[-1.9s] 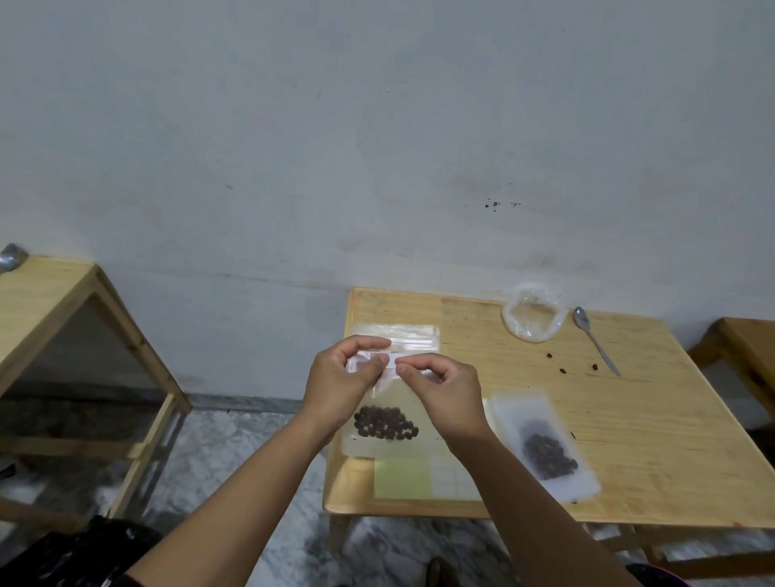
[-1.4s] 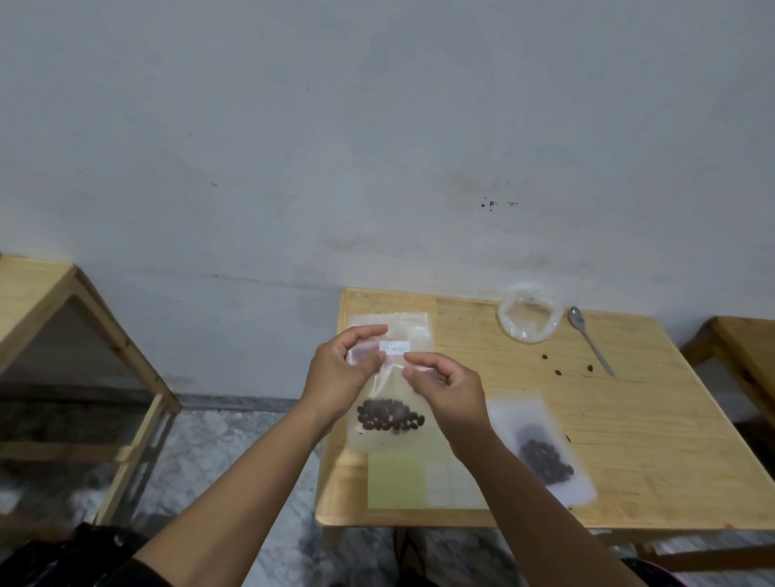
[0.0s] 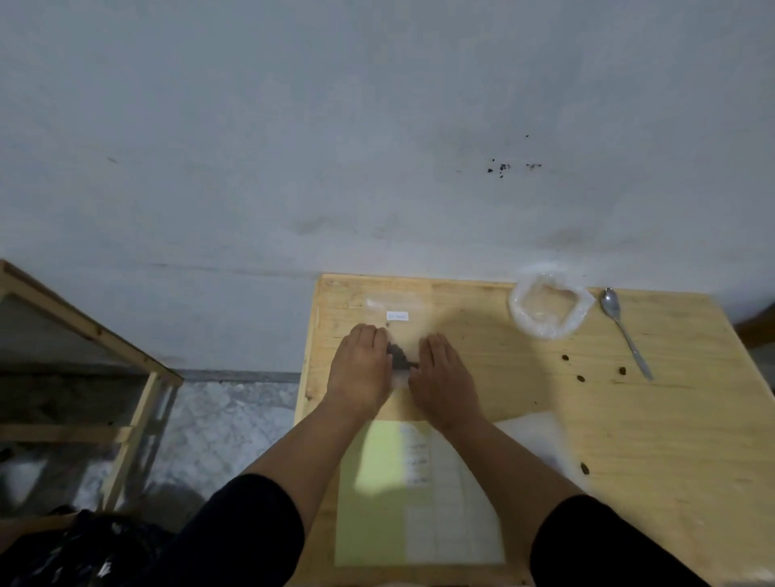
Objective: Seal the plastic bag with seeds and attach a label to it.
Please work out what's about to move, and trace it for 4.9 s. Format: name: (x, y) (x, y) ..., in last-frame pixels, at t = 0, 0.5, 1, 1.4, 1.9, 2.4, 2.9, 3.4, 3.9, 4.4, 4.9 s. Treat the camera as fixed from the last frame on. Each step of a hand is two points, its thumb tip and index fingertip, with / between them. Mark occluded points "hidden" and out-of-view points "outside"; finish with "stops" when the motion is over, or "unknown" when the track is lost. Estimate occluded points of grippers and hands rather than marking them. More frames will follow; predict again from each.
clear zip bag of seeds: (542, 445) (542, 445) (526, 477) (530, 474) (379, 489) (335, 477) (349, 457) (354, 450) (350, 445) (363, 412) (397, 344)
small white label: (418, 481) (418, 481) (418, 481) (418, 481) (403, 465) (386, 448) (366, 428) (351, 420) (348, 416) (360, 383) (392, 314)
left hand: (391, 350)/(386, 336) (480, 467)/(475, 434) (530, 505)/(514, 463) (538, 491)/(520, 454) (373, 480)/(372, 445) (324, 461)/(327, 434) (337, 443)/(340, 414) (347, 440)/(351, 410) (336, 419)/(345, 407) (353, 381)/(359, 374) (378, 315)/(386, 298)
right hand: (414, 367)/(429, 339) (519, 471)/(541, 437) (570, 510)/(575, 479) (570, 497)/(569, 464) (432, 485)/(429, 452) (425, 476)/(425, 463) (383, 426)/(381, 420) (368, 415)/(363, 408) (352, 429)/(350, 423) (363, 394)/(361, 390) (408, 343)/(405, 320)

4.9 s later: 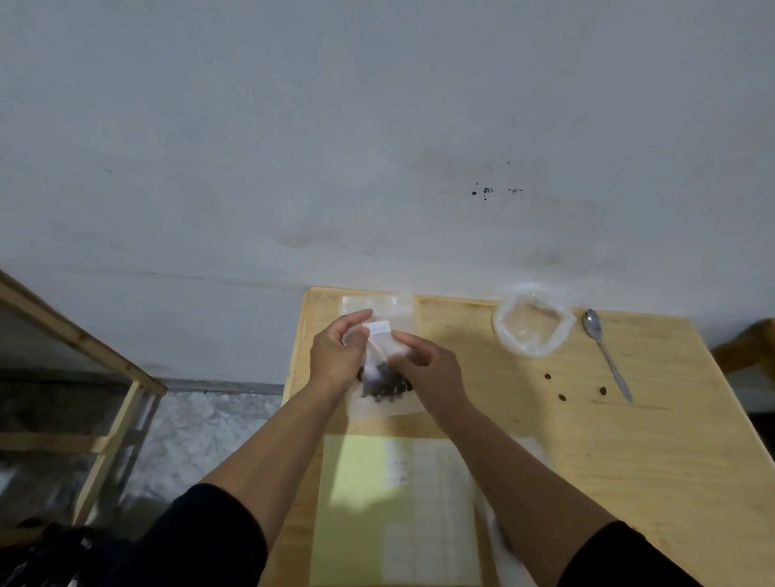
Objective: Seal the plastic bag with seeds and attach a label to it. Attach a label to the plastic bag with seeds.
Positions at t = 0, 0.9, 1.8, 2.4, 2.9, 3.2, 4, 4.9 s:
clear zip bag of seeds: (530, 454) (530, 454) (530, 454) (501, 468) (483, 461) (391, 472) (332, 476) (384, 416)
small white label: (397, 479) (397, 479) (397, 479) (397, 479) (397, 479) hidden hidden (384, 380)
left hand: (364, 329)/(372, 312) (369, 354)/(359, 336) (489, 511)/(486, 456) (506, 548)/(491, 505) (493, 531)/(490, 504) (380, 476)/(378, 449) (314, 455)/(314, 433) (378, 386)/(369, 368)
right hand: (392, 357)/(390, 334) (393, 357)/(400, 335) (534, 524)/(554, 491) (548, 554)/(563, 523) (533, 533)/(533, 497) (432, 530)/(425, 501) (410, 475)/(404, 478) (398, 379)/(396, 379)

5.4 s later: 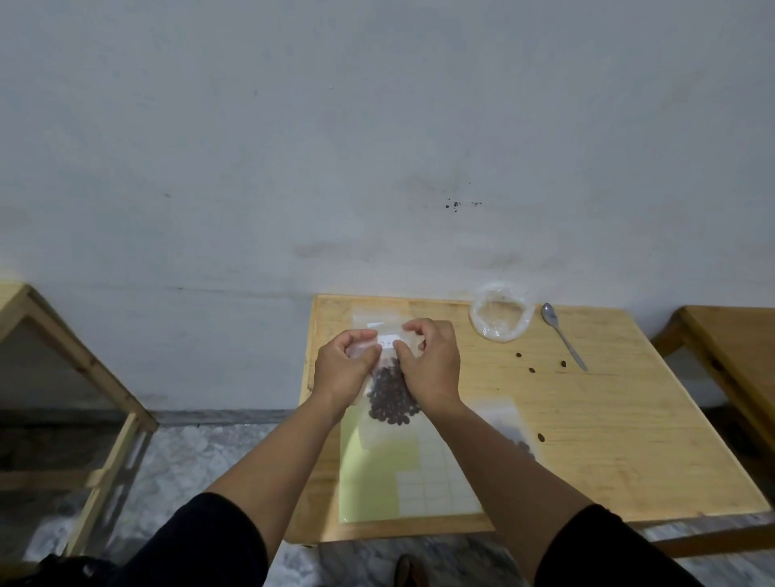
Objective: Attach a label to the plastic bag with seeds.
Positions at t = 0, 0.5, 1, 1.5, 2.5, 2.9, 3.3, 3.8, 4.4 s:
clear zip bag of seeds: (391, 386) (366, 408) (368, 385) (382, 335) stops
clear zip bag of seeds: (507, 427) (507, 427) (507, 427) (507, 427) (507, 427) (507, 427) (503, 452) (508, 451) (399, 461)
small white label: (387, 341) (361, 356) (371, 346) (380, 304) (383, 319) stops
left hand: (378, 344)/(376, 333) (364, 358)/(359, 345) (360, 336)/(365, 331) (374, 323)/(357, 303) (384, 341)/(380, 323) (471, 421)/(466, 390) (503, 460)/(491, 432) (499, 448)/(489, 428) (400, 433)/(395, 411)
right hand: (397, 340)/(402, 327) (367, 359)/(366, 355) (384, 341)/(376, 333) (393, 337)/(391, 329) (412, 357)/(415, 337) (491, 424)/(503, 392) (523, 461)/(528, 438) (531, 448)/(529, 428) (426, 440)/(419, 431)

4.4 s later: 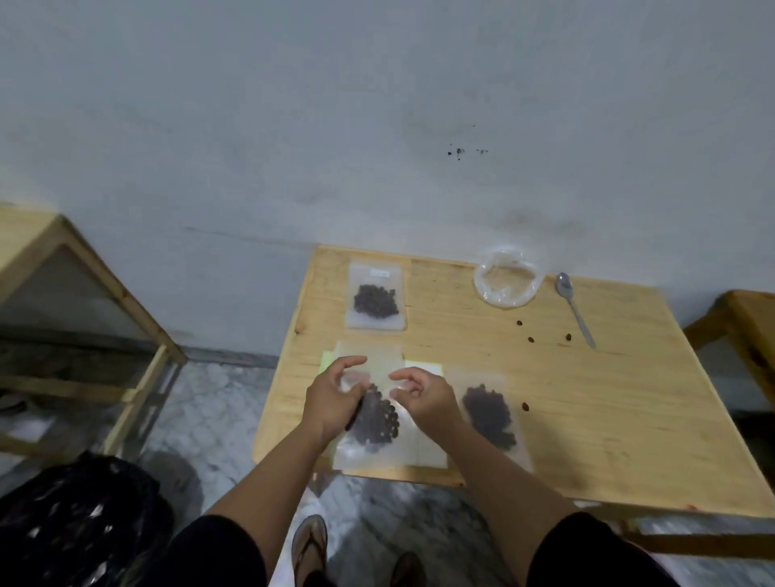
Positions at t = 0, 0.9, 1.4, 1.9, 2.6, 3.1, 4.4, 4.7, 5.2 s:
clear zip bag of seeds: (369, 408) (322, 390) (326, 388) (348, 353) (351, 325) (370, 305) (374, 297) (367, 299) (368, 293)
small white label: hidden hidden (388, 374) (349, 314) (348, 291) (370, 270) (375, 271) (366, 276) (366, 275)
left hand: (369, 381)/(368, 360) (323, 360)/(324, 343) (323, 357)/(326, 337) (345, 323)/(347, 299) (345, 300)/(345, 281) (362, 265)/(364, 262) (359, 284)/(354, 276) (348, 289)/(339, 281) (364, 291)/(362, 270)
right hand: (394, 390)/(390, 381) (390, 371)/(393, 374) (404, 375)/(397, 374) (365, 313)/(357, 313) (364, 299)/(357, 290) (379, 272)/(374, 261) (386, 289)/(385, 282) (381, 291)/(382, 279) (401, 307)/(401, 298)

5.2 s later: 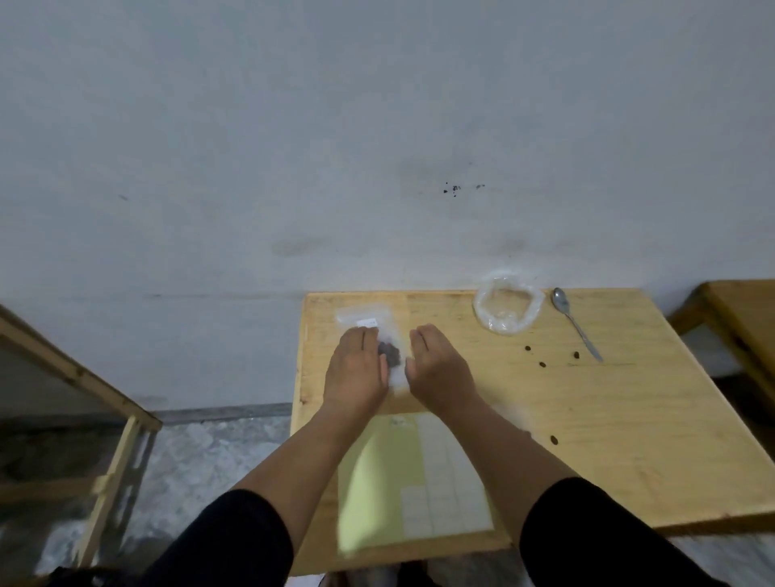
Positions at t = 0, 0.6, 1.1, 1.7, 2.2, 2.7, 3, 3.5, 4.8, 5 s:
clear zip bag with many seeds: (515, 420) (515, 420) (522, 465) (502, 487) (379, 473) (332, 450) (342, 435) (370, 405) (387, 404) (382, 402)
small white label: (401, 422) (401, 422) (401, 422) (401, 422) (400, 411) (398, 400) (397, 393) (372, 356) stops
left hand: (379, 352)/(371, 328) (496, 477)/(495, 454) (512, 470)/(495, 448) (486, 452)/(487, 447) (371, 446)/(365, 427) (334, 428)/(330, 408) (343, 412)/(337, 389) (376, 372)/(366, 348) (378, 363)/(374, 352) (371, 364)/(366, 351)
right hand: (421, 363)/(418, 352) (537, 462)/(542, 432) (538, 476)/(535, 447) (517, 465)/(506, 450) (429, 438)/(425, 422) (411, 423)/(408, 418) (406, 397)/(406, 395) (383, 356)/(381, 357) (390, 363)/(384, 349) (390, 359)/(384, 343)

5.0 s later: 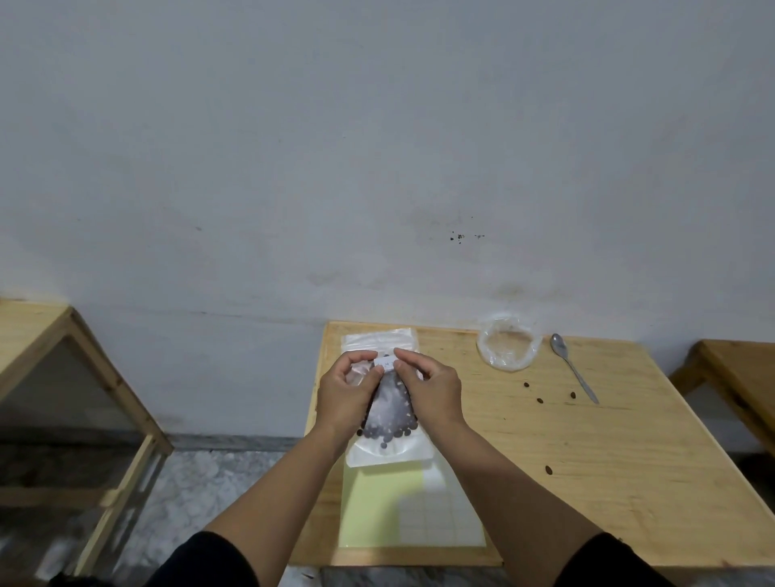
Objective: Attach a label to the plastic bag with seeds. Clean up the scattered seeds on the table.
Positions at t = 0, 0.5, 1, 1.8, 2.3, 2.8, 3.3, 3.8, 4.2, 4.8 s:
clear zip bag with many seeds: (387, 398) (372, 397) (349, 399) (379, 362) (379, 366) stops
small white label: (385, 362) (374, 362) (353, 366) (382, 342) stops
left hand: (381, 364)/(377, 354) (367, 353)/(365, 355) (346, 361)/(344, 357) (365, 364)/(355, 347) (369, 364)/(364, 354) (390, 357)/(387, 339) (454, 421)/(451, 396) (505, 449)/(489, 421) (512, 448)/(487, 429) (515, 467)/(503, 436)
right hand: (397, 362)/(393, 349) (379, 366)/(378, 364) (357, 367)/(355, 365) (391, 357)/(392, 345) (391, 361)/(395, 349) (417, 387)/(425, 364) (517, 441)/(522, 417) (541, 460)/(535, 458) (546, 465)/(541, 462) (561, 477)/(553, 471)

